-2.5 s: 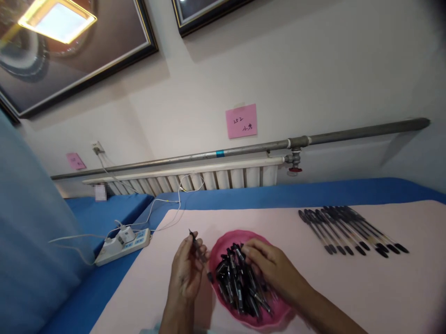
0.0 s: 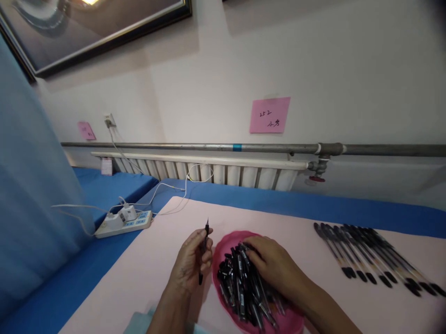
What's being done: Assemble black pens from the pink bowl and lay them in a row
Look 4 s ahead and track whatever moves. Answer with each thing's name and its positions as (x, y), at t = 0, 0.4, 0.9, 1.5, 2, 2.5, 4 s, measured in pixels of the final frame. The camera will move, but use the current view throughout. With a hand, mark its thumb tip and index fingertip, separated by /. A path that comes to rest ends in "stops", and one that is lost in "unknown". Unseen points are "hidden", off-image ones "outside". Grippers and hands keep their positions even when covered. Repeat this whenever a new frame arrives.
black pen: (203, 252) (205, 253) (206, 253) (198, 252) (198, 252) (203, 256) (222, 269)
left hand: (207, 230)/(211, 232) (209, 233)/(212, 235) (211, 233)/(213, 235) (202, 229)/(205, 231) (201, 230)/(204, 230) (211, 235)/(214, 238) (232, 266)/(228, 275)
right hand: (249, 249)/(241, 251) (250, 248)/(245, 255) (252, 244)/(244, 246) (257, 243)/(249, 243) (237, 265)/(232, 271) (238, 253)/(236, 260) (241, 263)/(229, 257)

